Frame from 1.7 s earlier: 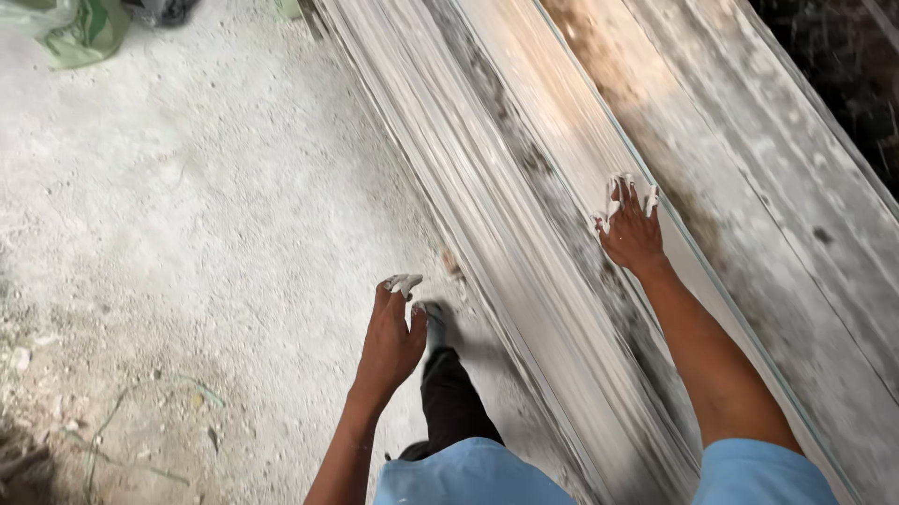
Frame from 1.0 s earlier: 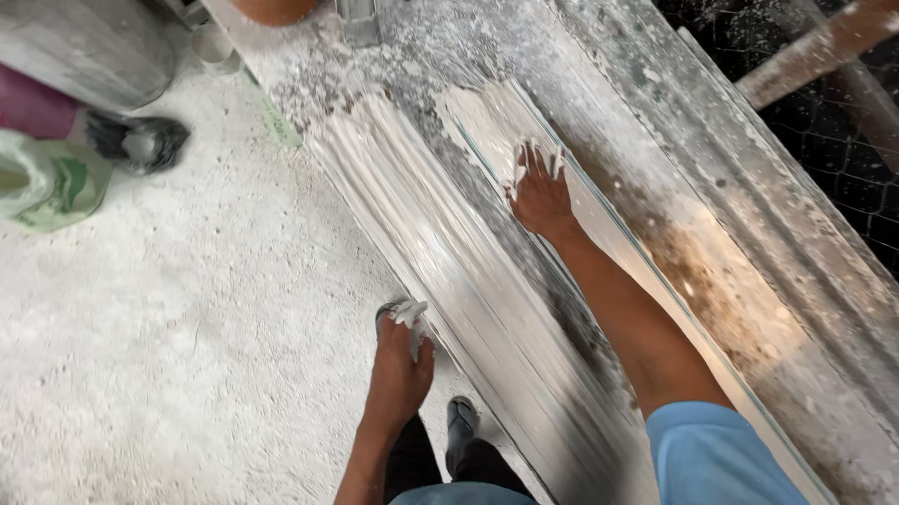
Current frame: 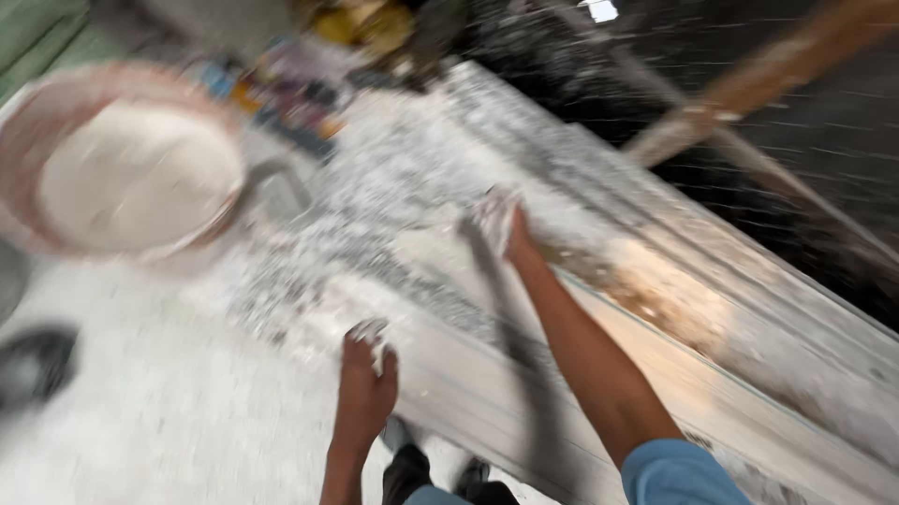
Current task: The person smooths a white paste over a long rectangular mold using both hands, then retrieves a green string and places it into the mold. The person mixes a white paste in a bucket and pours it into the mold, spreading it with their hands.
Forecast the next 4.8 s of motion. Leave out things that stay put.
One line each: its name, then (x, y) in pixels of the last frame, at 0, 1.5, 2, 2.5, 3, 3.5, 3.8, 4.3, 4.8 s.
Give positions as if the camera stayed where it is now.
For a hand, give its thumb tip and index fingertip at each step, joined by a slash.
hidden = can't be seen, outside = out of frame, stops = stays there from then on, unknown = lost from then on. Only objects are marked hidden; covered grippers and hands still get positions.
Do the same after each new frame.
green string loop: hidden hidden hidden hidden hidden outside (821, 368) (646, 403) (395, 383)
green string loop: hidden hidden hidden hidden hidden outside (887, 399) (687, 410) (460, 367)
green string loop: hidden hidden outside outside outside outside (885, 395) (698, 413) (463, 370)
left hand: (388, 354)/(382, 327) (684, 353)/(696, 310) (676, 355)/(681, 314) (692, 397)/(695, 358) (753, 432)/(741, 388) (749, 445)/(748, 395) (768, 444)/(767, 416) (635, 415)/(631, 416) (383, 390)/(388, 385)
right hand: (505, 189)/(488, 204) outside outside outside unknown

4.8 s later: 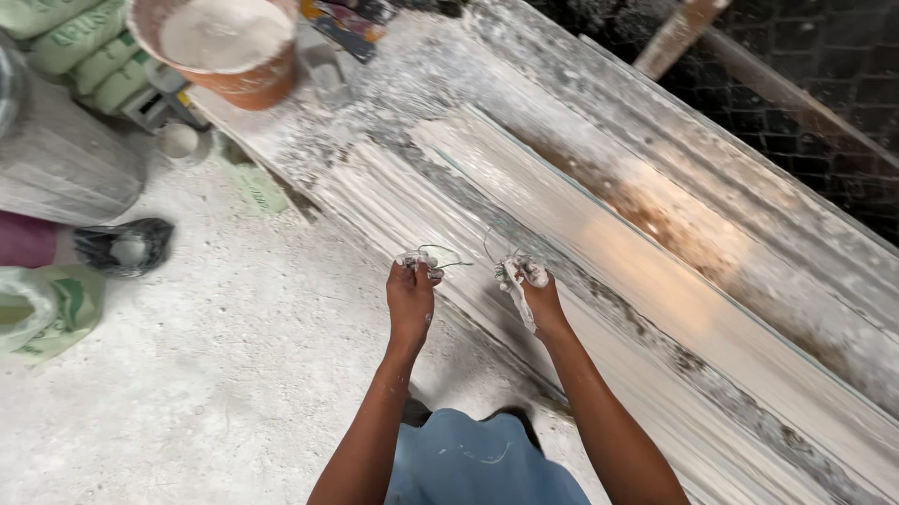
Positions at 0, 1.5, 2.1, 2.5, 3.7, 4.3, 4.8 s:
green string loop: (438, 258) (332, 183) (351, 177) (344, 188) stops
green string loop: (499, 257) (360, 126) stops
green string loop: (501, 257) (454, 110) stops
left hand: (427, 260)/(431, 259) (311, 161)/(316, 172) (340, 168)/(332, 173) (327, 168)/(320, 172) (332, 171)/(334, 164) (346, 180)/(347, 179) (347, 136)/(350, 129)
right hand: (513, 265)/(509, 259) (394, 158)/(402, 153) (357, 192)/(360, 180) (343, 190)/(353, 174) (373, 205)/(376, 200) (378, 209)/(384, 209) (385, 214)/(388, 200)

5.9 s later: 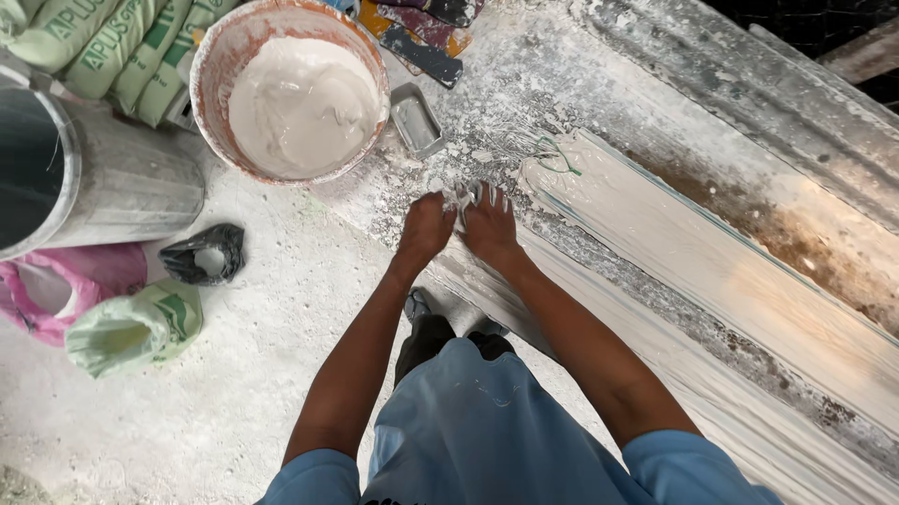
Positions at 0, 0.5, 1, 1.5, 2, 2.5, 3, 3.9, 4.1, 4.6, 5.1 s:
left hand: (453, 210)/(444, 207) (435, 208)/(423, 197) (428, 213)/(433, 204) (455, 219)/(454, 217) (469, 219)/(462, 218) (473, 215)/(464, 214) (457, 202)/(463, 204) (444, 199)/(445, 177) (437, 198)/(432, 187) (435, 198)/(429, 189) (451, 206)/(447, 192)
right hand: (461, 234)/(465, 204) (471, 219)/(467, 201) (474, 244)/(475, 229) (487, 236)/(492, 231) (503, 252)/(509, 248) (499, 242)/(502, 222) (477, 246)/(498, 230) (548, 237)/(544, 226) (530, 183)/(522, 183) (471, 226)/(499, 234) (642, 338)/(683, 333)

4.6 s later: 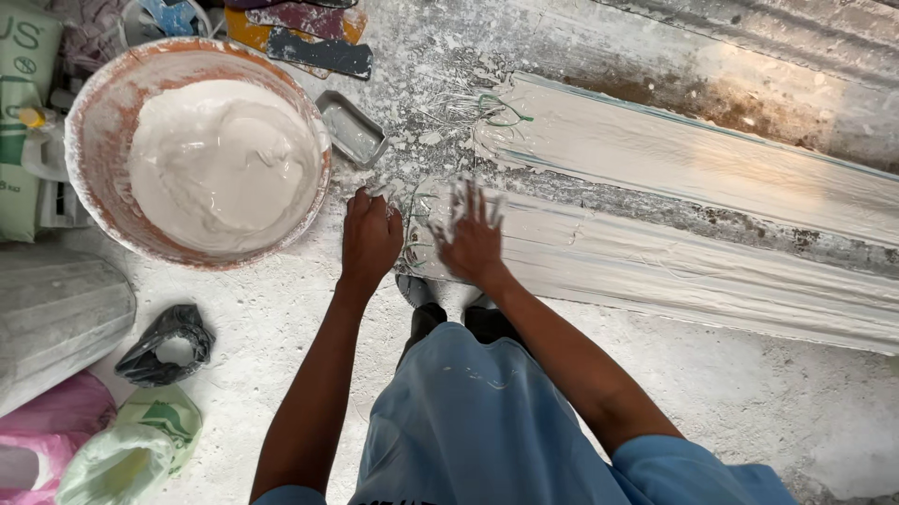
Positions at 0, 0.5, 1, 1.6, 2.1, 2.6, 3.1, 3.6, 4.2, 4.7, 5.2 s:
left hand: (392, 213)/(381, 206) (413, 213)/(402, 202) (485, 235)/(474, 213) (574, 257)/(567, 235) (576, 259)/(571, 233) (578, 262)/(573, 235) (576, 262)/(572, 236) (575, 264)/(567, 241) (560, 262)/(547, 247) (520, 145)/(513, 132) (496, 124)/(495, 119)
right hand: (436, 223)/(462, 217) (626, 252)/(657, 231) (670, 245)/(683, 236) (690, 284)/(700, 270) (726, 289)/(731, 273) (675, 280)/(678, 271) (673, 279)/(675, 265) (683, 267)/(686, 254) (719, 285)/(720, 270) (594, 203)/(594, 185) (533, 138)/(539, 108)

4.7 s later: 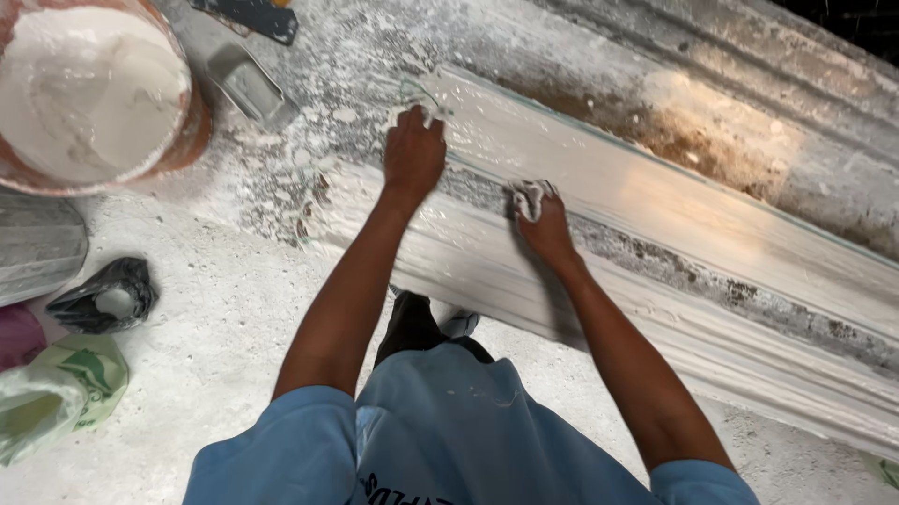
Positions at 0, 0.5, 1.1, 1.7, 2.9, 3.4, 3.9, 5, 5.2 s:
left hand: (439, 136)/(435, 121) (417, 110)/(419, 105) (432, 108)/(421, 107) (409, 111)/(400, 110) (422, 140)/(420, 134) (450, 150)/(444, 128) (462, 144)/(452, 120) (467, 153)/(461, 139) (467, 153)/(461, 134)
right hand: (519, 207)/(520, 188) (458, 130)/(466, 98) (438, 152)/(446, 111) (439, 133)/(441, 119) (468, 143)/(474, 127) (467, 136)/(477, 123) (514, 150)/(522, 145) (487, 180)/(495, 160) (490, 177)/(494, 161)

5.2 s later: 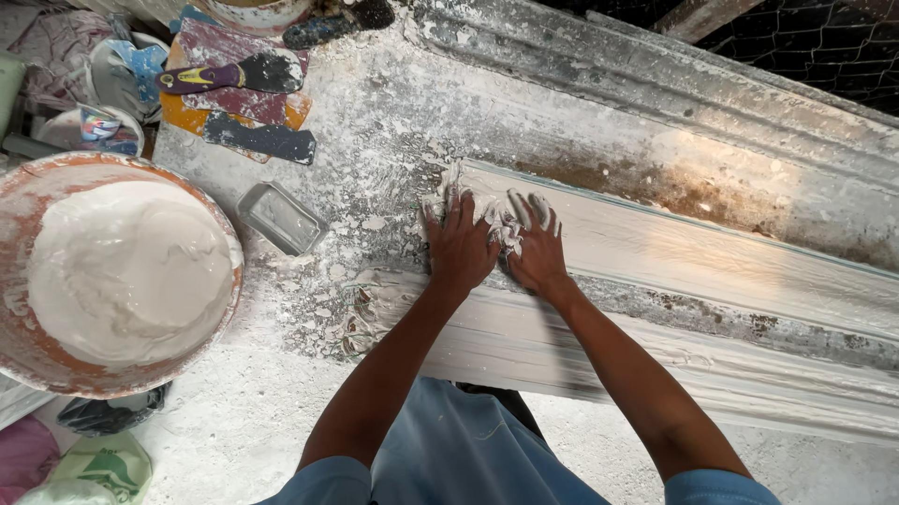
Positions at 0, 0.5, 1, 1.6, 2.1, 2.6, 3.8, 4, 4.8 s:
left hand: (494, 241)/(485, 221) (492, 246)/(480, 224) (451, 240)/(442, 239) (450, 284)/(439, 284) (475, 367)/(442, 347) (469, 358)/(436, 342) (503, 235)/(490, 222) (502, 248)/(491, 249) (800, 416)/(788, 397)
right hand: (513, 253)/(515, 236) (480, 188)/(488, 180) (470, 226)/(482, 217) (564, 247)/(571, 233) (464, 252)/(452, 212) (473, 133)/(477, 123) (487, 191)/(470, 158) (487, 187)/(482, 165) (738, 244)/(738, 233)

